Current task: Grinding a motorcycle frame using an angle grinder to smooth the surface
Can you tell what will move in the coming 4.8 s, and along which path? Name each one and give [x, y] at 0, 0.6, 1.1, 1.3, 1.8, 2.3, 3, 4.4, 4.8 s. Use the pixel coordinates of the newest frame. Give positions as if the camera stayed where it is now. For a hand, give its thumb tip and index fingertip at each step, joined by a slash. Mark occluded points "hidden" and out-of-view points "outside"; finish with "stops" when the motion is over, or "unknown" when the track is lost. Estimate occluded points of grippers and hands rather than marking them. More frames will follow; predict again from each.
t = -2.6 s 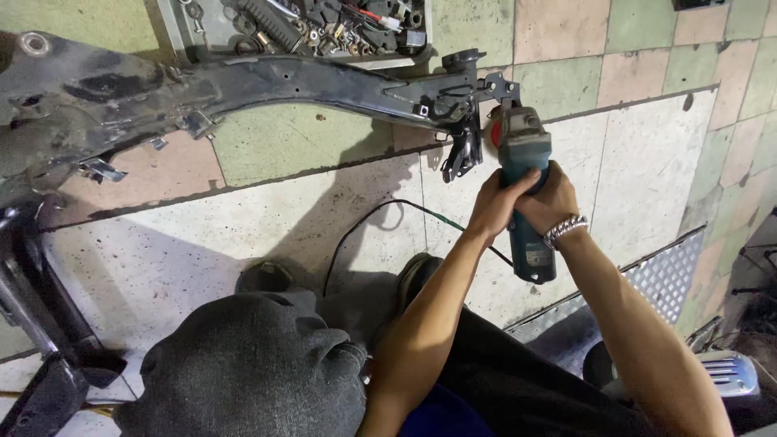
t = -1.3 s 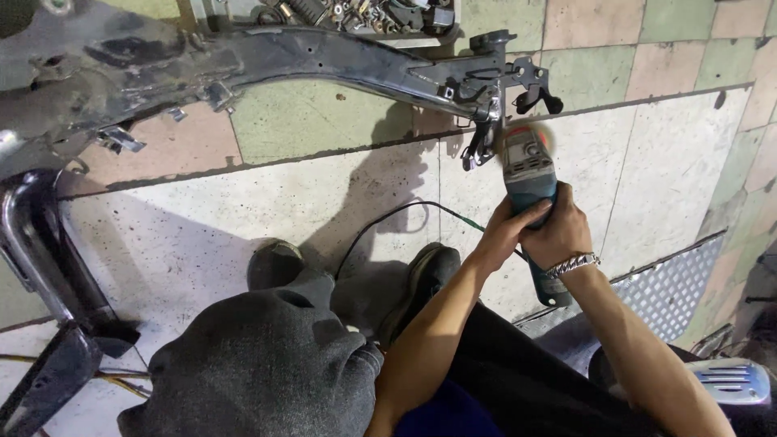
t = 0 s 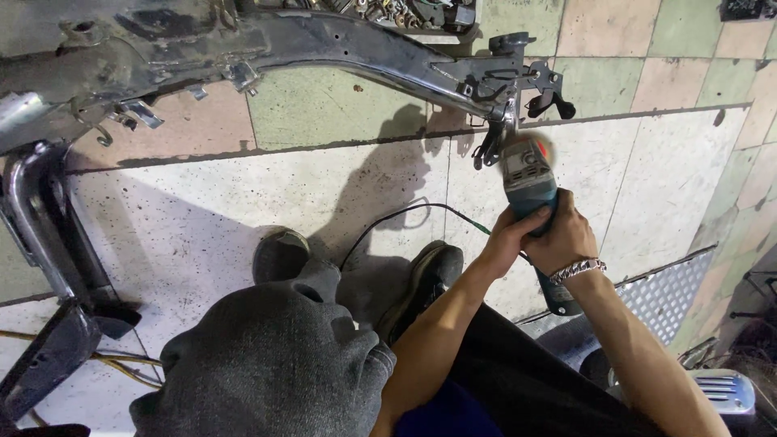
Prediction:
teal angle grinder with red brush wheel: [534, 206] [551, 244] [518, 221] [515, 217] [522, 209] [554, 189] [558, 195] [554, 197] [563, 187]
left hand: [550, 208]/[549, 195] [577, 242]/[566, 229] [566, 233]/[517, 210] [561, 227]/[521, 203] [540, 209]/[493, 194] [590, 187]/[535, 164] [592, 199]/[552, 188] [565, 254]/[536, 204] [577, 263]/[562, 233]
right hand: [533, 230]/[551, 204] [549, 266]/[560, 237] [495, 234]/[497, 209] [496, 242]/[495, 211] [539, 240]/[521, 193] [561, 210]/[534, 175] [552, 221]/[538, 188] [541, 218]/[558, 190] [553, 211]/[536, 193]

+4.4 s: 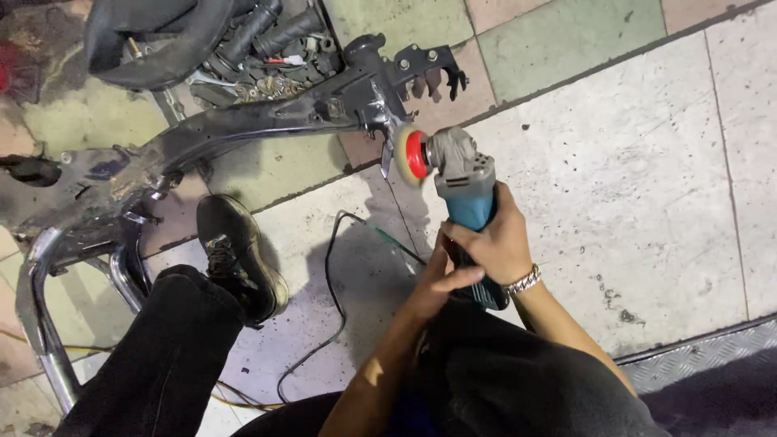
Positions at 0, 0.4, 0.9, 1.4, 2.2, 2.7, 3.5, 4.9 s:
teal angle grinder with red brush wheel: [467, 200] [456, 188] [481, 159] [475, 186] [436, 173] [430, 171] [423, 164] [435, 185]
left hand: [485, 268]/[460, 212] [503, 279]/[482, 242] [496, 228]/[487, 205] [473, 178]/[477, 171] [428, 173]/[458, 169] [424, 170]/[456, 164] [410, 165]/[445, 158] [423, 186]/[453, 178]
right hand: [449, 229]/[481, 189] [430, 221]/[442, 202] [458, 199]/[471, 166] [471, 202]/[491, 173] [455, 187]/[462, 173] [446, 191]/[454, 174] [440, 180]/[451, 168] [456, 199]/[464, 185]

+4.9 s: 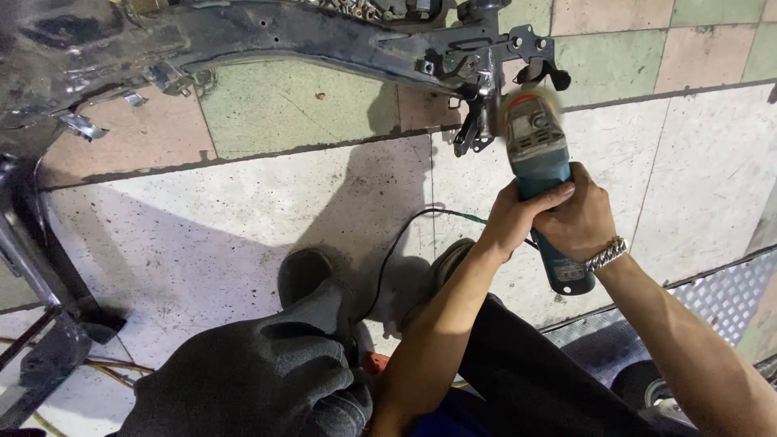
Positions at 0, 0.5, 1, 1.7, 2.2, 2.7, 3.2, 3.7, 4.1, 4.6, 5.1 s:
teal angle grinder with red brush wheel: [543, 180] [546, 186] [536, 238] [578, 186] [649, 127] [656, 8] [622, 110] [580, 223] [533, 184] [509, 254] [487, 291]
black power cord with green tape: [421, 212] [421, 212] [421, 212] [421, 212] [421, 212] [565, 120] [435, 230] [390, 260] [465, 254] [485, 293] [498, 304]
left hand: [583, 185]/[561, 177] [580, 190]/[561, 183] [561, 234]/[546, 223] [596, 271]/[593, 235] [607, 227]/[632, 190] [544, 32]/[551, 41] [472, 198]/[476, 194] [417, 297]/[398, 298] [504, 306]/[486, 304] [637, 241]/[625, 240] [553, 238]/[505, 243]
right hand: [556, 196]/[559, 185] [553, 199]/[560, 190] [534, 252]/[546, 231] [551, 205]/[568, 192] [618, 147]/[648, 142] [635, 41]/[634, 13] [617, 139]/[605, 108] [586, 247]/[562, 229] [551, 202]/[526, 182] [535, 264]/[509, 249] [514, 303]/[470, 292]

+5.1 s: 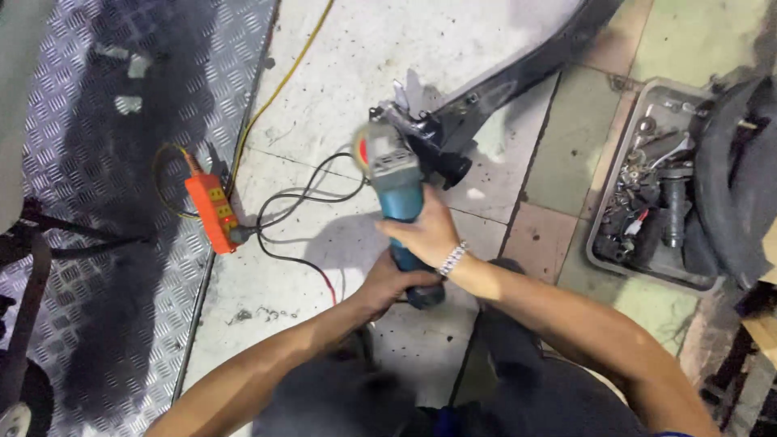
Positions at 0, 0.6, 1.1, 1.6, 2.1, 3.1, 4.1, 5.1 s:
teal angle grinder with red brush wheel: [402, 206] [407, 212] [412, 208] [414, 202] [418, 189] [419, 174] [403, 147] [392, 182]
left hand: [444, 282]/[429, 246] [445, 289]/[422, 267] [447, 287]/[432, 260] [450, 275]/[436, 253] [448, 268]/[432, 244] [446, 254]/[433, 227] [424, 212]/[409, 203] [416, 255]/[402, 231]
right hand: [380, 227]/[405, 191] [402, 226]/[412, 201] [409, 221]/[420, 199] [411, 218]/[415, 194] [405, 202]/[417, 184] [402, 178]/[419, 168] [383, 140]/[394, 136] [387, 188]/[399, 166]

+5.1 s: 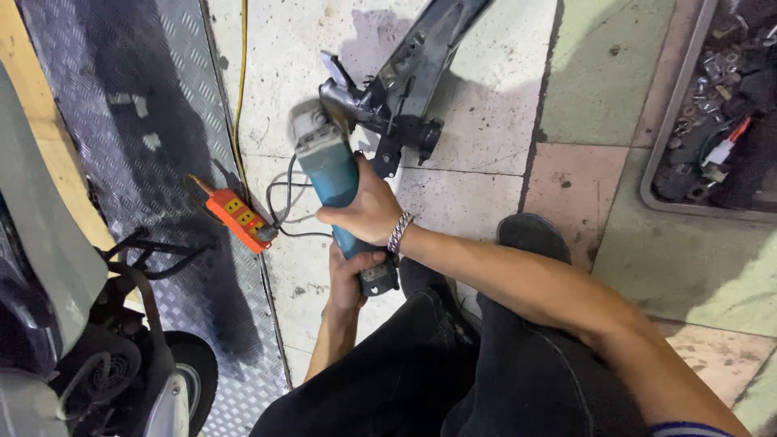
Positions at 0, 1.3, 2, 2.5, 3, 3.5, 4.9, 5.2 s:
teal angle grinder with red brush wheel: [338, 188] [330, 193] [334, 195] [338, 199] [341, 201] [350, 207] [349, 220] [349, 218]
left hand: [385, 255]/[374, 226] [383, 255]/[374, 230] [387, 263]/[376, 232] [386, 267]/[378, 235] [390, 268]/[386, 237] [395, 275]/[388, 244] [385, 288]/[381, 261] [385, 288]/[379, 259]
right hand: [313, 214]/[344, 165] [312, 218]/[337, 178] [318, 220]/[346, 169] [318, 222]/[347, 179] [321, 226]/[350, 186] [334, 233]/[359, 193] [331, 241]/[360, 207] [330, 241]/[360, 205]

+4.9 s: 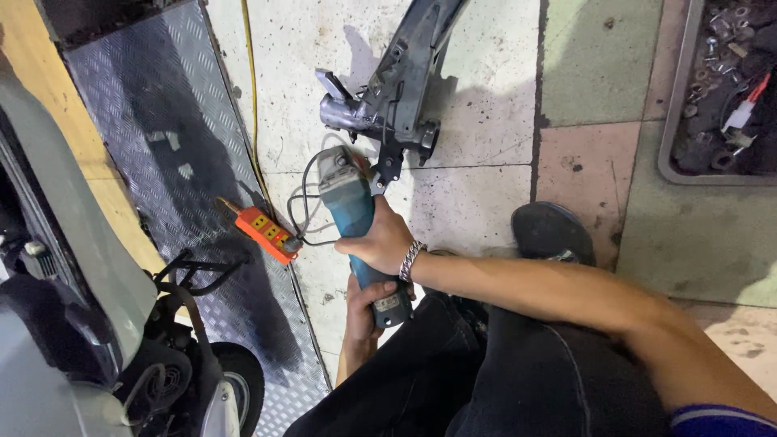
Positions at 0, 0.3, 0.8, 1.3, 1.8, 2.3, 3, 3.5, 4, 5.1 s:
teal angle grinder with red brush wheel: [356, 225] [355, 223] [348, 250] [358, 239] [359, 239] [368, 242] [369, 231] [353, 211] [356, 212] [367, 220]
left hand: [396, 287]/[391, 262] [395, 287]/[389, 260] [399, 313]/[389, 285] [403, 299]/[392, 273] [410, 297]/[394, 276] [415, 301]/[396, 278] [414, 293]/[401, 268] [402, 275]/[390, 248] [409, 276]/[396, 251] [415, 287]/[402, 257]
right hand: [337, 246]/[365, 211] [336, 246]/[365, 209] [334, 278]/[357, 237] [342, 263]/[363, 226] [344, 263]/[357, 229] [354, 270]/[367, 234] [353, 255]/[372, 217] [337, 241]/[357, 200] [344, 240]/[364, 198] [356, 247]/[377, 208]

